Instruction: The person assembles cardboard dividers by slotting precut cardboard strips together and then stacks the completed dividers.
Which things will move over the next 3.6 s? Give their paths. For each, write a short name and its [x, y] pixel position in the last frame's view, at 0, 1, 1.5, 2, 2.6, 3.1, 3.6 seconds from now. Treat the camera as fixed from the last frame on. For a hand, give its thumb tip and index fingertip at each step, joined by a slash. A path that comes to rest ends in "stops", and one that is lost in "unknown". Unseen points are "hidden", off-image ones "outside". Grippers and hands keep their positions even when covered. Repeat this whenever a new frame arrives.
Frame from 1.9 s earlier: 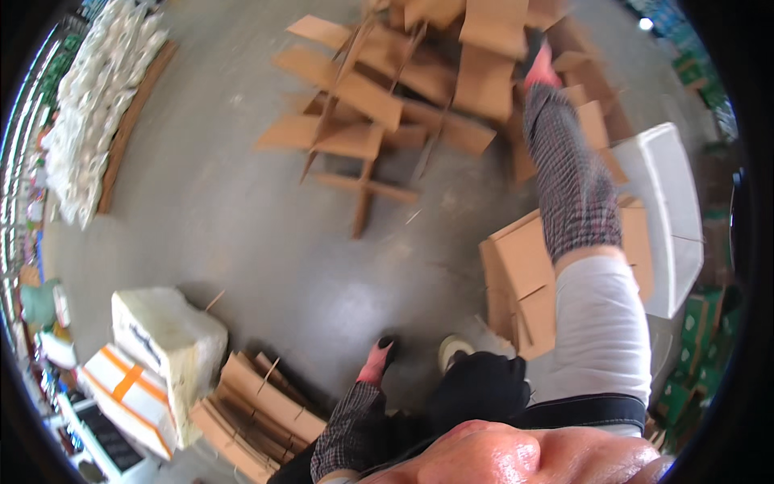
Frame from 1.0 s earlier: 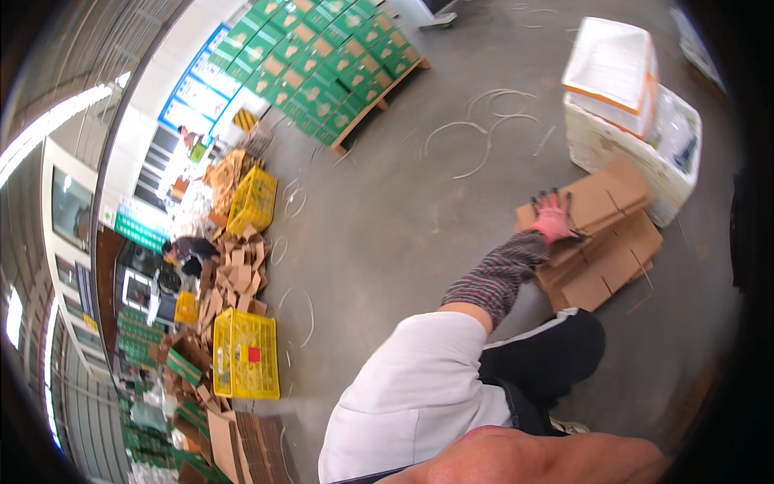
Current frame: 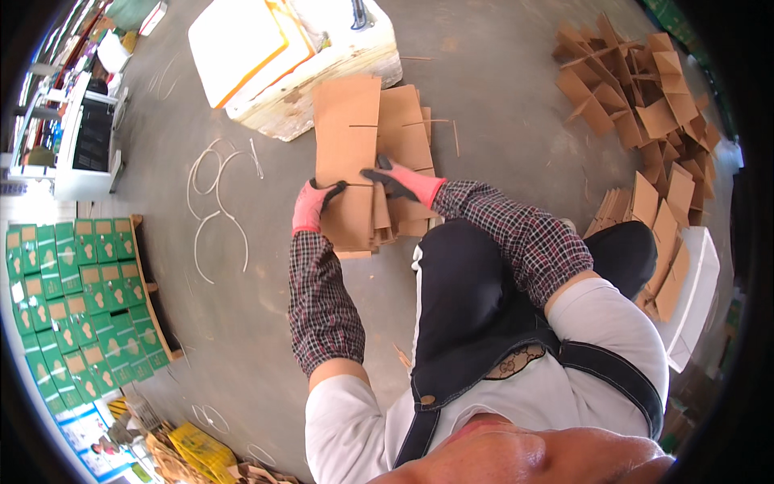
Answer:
bundle of long cardboard strips: [347, 157] [408, 137] [394, 146] [380, 163] [390, 133] stops
long slotted cardboard strip: hidden hidden hidden [375, 155] [419, 127] [473, 132] [490, 157]
short slotted cardboard strip: hidden hidden hidden hidden hidden [641, 187] [613, 152]
left hand: [337, 185]/[323, 180] [419, 174]/[386, 149] [390, 179]/[362, 169] [327, 188]/[308, 191] [392, 153]/[367, 139] [466, 142]/[461, 122] [480, 155]/[482, 138]
right hand: [363, 172]/[371, 158] [418, 174]/[434, 158] [411, 174]/[421, 153] [386, 200]/[414, 169] [437, 161]/[443, 149] [626, 185]/[644, 177] [604, 189]/[615, 169]

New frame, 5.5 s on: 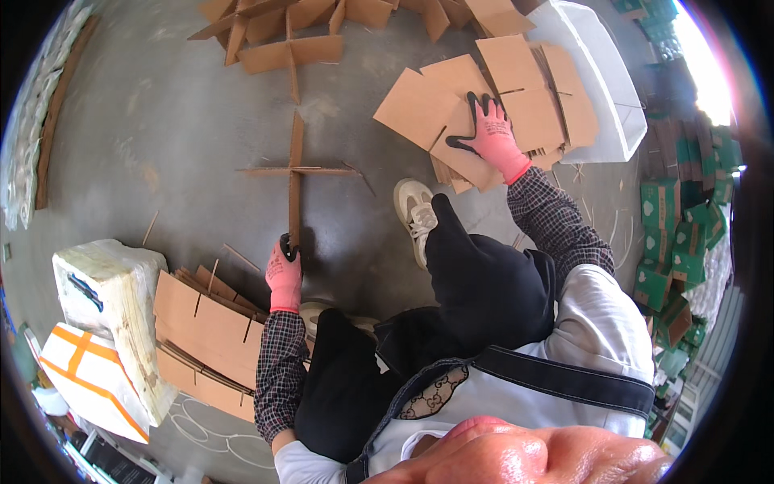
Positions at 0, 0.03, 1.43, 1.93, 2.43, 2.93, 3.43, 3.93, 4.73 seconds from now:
long slotted cardboard strip: [212, 332] [212, 332] [212, 332] [204, 337] [188, 340] [322, 215] [365, 248] [326, 208] [322, 219]
short slotted cardboard strip: hidden hidden [490, 108] [460, 107] [435, 107] [295, 111] [312, 187] [294, 219] [320, 198]
left hand: [298, 251]/[284, 237] [298, 249]/[284, 235] [288, 240]/[286, 227] [244, 312]/[207, 331] [201, 353]/[184, 347] [313, 248]/[290, 230] [361, 237]/[340, 218] [323, 231]/[315, 216] [320, 262]/[293, 240]
right hand: [456, 139]/[475, 95] [459, 138]/[476, 95] outside [498, 109]/[495, 94] [452, 132]/[462, 91] [379, 139]/[365, 105] [361, 188]/[348, 164] [346, 231]/[315, 227] [373, 170]/[370, 135]

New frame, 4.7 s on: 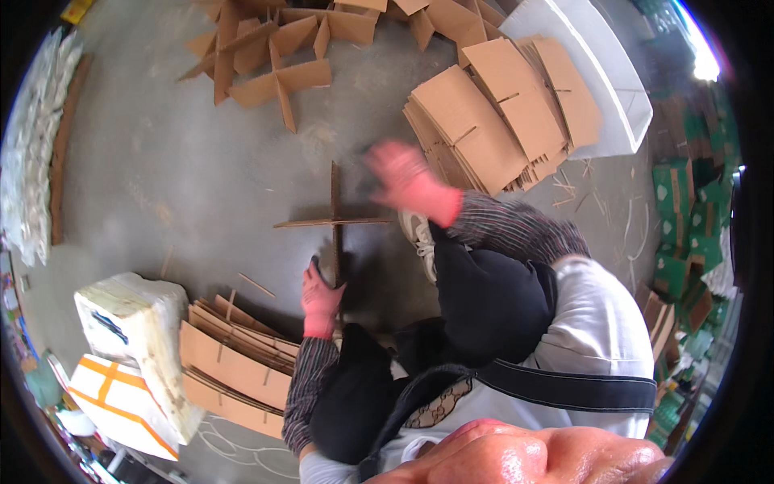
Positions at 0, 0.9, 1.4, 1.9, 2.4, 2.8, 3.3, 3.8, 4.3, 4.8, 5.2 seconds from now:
long slotted cardboard strip: [336, 242] [296, 226] [301, 212] [304, 221] hidden hidden hidden hidden hidden hidden hidden
short slotted cardboard strip: [333, 221] [290, 200] [297, 191] [297, 191] hidden hidden hidden hidden hidden hidden hidden
short slotted cardboard strip: [469, 128] [403, 92] [298, 254] [309, 252] hidden hidden hidden hidden hidden hidden hidden
long slotted cardboard strip: [237, 365] [237, 365] [237, 365] [237, 365] [237, 365] [233, 374] [203, 304] [326, 230] [326, 220] [307, 239] [291, 240]
short slotted cardboard strip: hidden [466, 131] [466, 131] [466, 131] [466, 131] [467, 128] [378, 142] [292, 227] [311, 217] [307, 223] [280, 217]
left hand: [339, 283]/[311, 264] [326, 267]/[306, 252] [325, 262]/[318, 254] [332, 267]/[308, 256] [278, 336]/[262, 324] [274, 342]/[236, 361] [243, 344]/[224, 340] [327, 233]/[311, 220] [328, 241]/[320, 229] [319, 246]/[296, 233] [329, 284]/[299, 271]
right hand: [381, 192]/[374, 157] [445, 117]/[442, 88] [318, 253]/[291, 250] [311, 252]/[294, 253] outside [500, 105]/[504, 79] [431, 143]/[423, 121] [336, 237]/[309, 236] [336, 223]/[313, 213] [398, 179]/[396, 147] [484, 164]/[498, 124]

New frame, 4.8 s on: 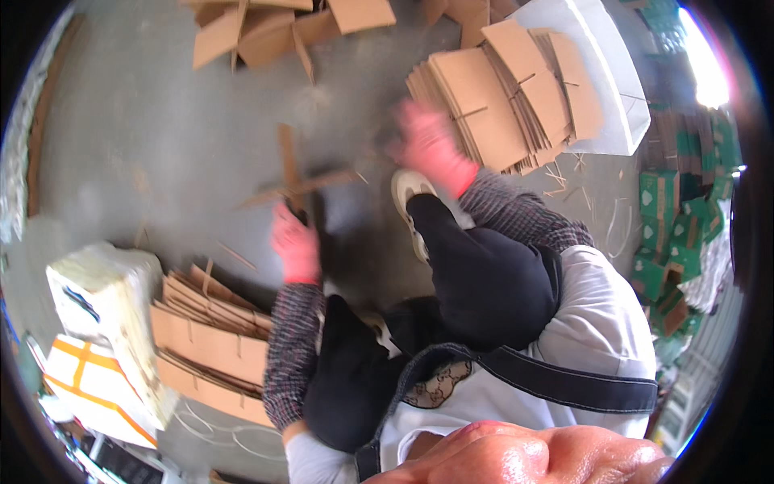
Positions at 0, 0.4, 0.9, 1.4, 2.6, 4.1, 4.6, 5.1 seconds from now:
long slotted cardboard strip: [296, 206] [277, 207] [280, 205] [274, 198] hidden hidden hidden hidden
short slotted cardboard strip: [296, 189] [266, 182] [268, 160] [274, 164] hidden hidden hidden hidden
short slotted cardboard strip: [480, 109] [477, 123] [270, 268] [276, 229] hidden hidden hidden hidden
long slotted cardboard strip: [209, 345] [209, 345] [209, 345] [209, 345] [211, 312] [321, 160] [340, 168] [333, 175]
short slotted cardboard strip: hidden hidden [480, 107] [480, 107] [496, 100] [306, 122] [319, 170] [319, 172]
left hand: [308, 214]/[284, 199] [316, 255]/[284, 240] [313, 244]/[298, 232] [311, 243]/[289, 230] [251, 298]/[220, 323] [334, 178]/[320, 169] [346, 186]/[336, 180] [338, 193]/[317, 186]
right hand: [402, 147]/[403, 113] [490, 141]/[508, 104] [315, 258]/[290, 254] [305, 220]/[289, 214] [511, 102]/[526, 72] [361, 149]/[342, 124] [351, 179]/[326, 162] [354, 175]/[332, 157]

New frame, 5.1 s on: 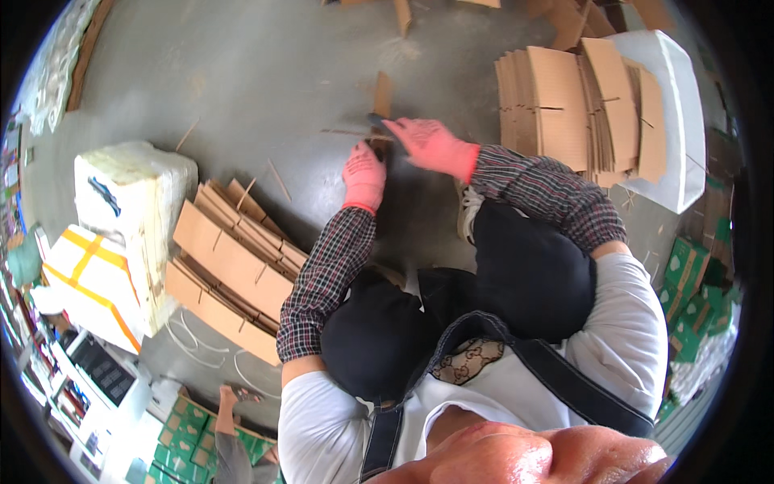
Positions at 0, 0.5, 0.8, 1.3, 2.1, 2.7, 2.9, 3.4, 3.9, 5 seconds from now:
long slotted cardboard strip: [380, 139] [385, 139] [386, 138] [357, 120] [365, 116] [386, 114] outside hidden hidden hidden
short slotted cardboard strip: [369, 134] [366, 136] [374, 133] [363, 94] [376, 87] [396, 79] outside hidden hidden hidden
short slotted cardboard strip: [559, 109] [559, 109] [559, 109] [532, 98] [322, 158] [365, 151] [336, 21] hidden hidden hidden
long slotted cardboard strip: [233, 259] [233, 259] [233, 259] [233, 259] [233, 259] [233, 259] [233, 259] [233, 259] [225, 239] [400, 107]
short slotted cardboard strip: hidden hidden hidden hidden [551, 107] [551, 107] [551, 107] [551, 107] [561, 121] [388, 72]
left hand: [381, 158]/[361, 147] [385, 157]/[378, 149] [384, 153]/[378, 147] [350, 176]/[335, 157] [361, 175]/[354, 165] [349, 187]/[334, 163] [256, 219]/[243, 207] [326, 214]/[326, 203] [271, 237]/[228, 245] [395, 143]/[384, 114]
right hand: [402, 145]/[383, 121] [411, 150]/[384, 132] [395, 147]/[373, 132] [531, 145]/[555, 116] [372, 169]/[346, 159] [414, 150]/[387, 130] [464, 18]/outside [525, 84]/[540, 56] [575, 130]/[592, 109] [439, 113]/[424, 86]

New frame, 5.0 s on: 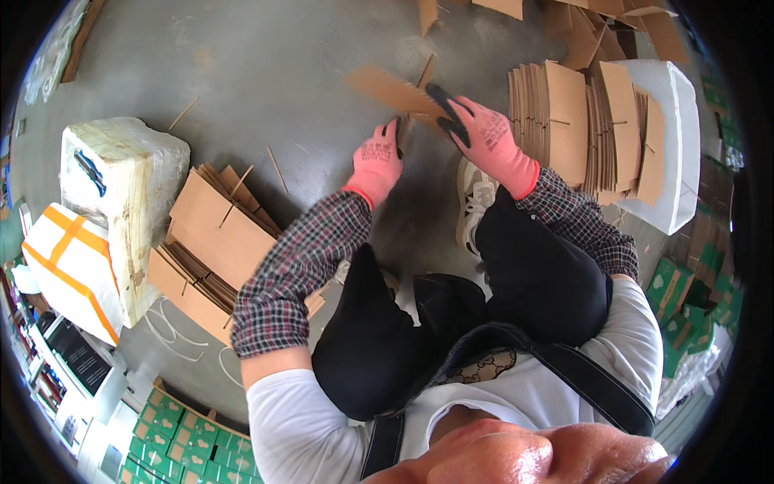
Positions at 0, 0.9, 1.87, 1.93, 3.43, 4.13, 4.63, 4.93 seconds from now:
long slotted cardboard strip: [408, 121] [410, 134] [412, 147] [412, 144] hidden hidden hidden hidden
short slotted cardboard strip: [409, 97] [429, 118] [418, 121] [421, 119] hidden hidden hidden hidden
long slotted cardboard strip: [224, 232] [224, 232] [224, 232] [224, 232] [220, 216] [266, 202] [358, 120] [375, 116]
short slotted cardboard strip: hidden hidden hidden hidden [570, 121] [550, 114] [491, 53] [378, 126]
left hand: [400, 156]/[390, 126] [399, 154]/[390, 133] [389, 210]/[370, 189] [387, 204]/[375, 186] [257, 213]/[210, 231] [311, 206]/[262, 188] [354, 159]/[340, 134] [373, 140]/[369, 130]
right hand: [449, 132]/[436, 103] [426, 137]/[409, 114] [549, 147]/[571, 130] [536, 163]/[557, 140] [602, 13]/outside [553, 129]/[579, 96] [511, 89]/[517, 60] [407, 159]/[380, 146]

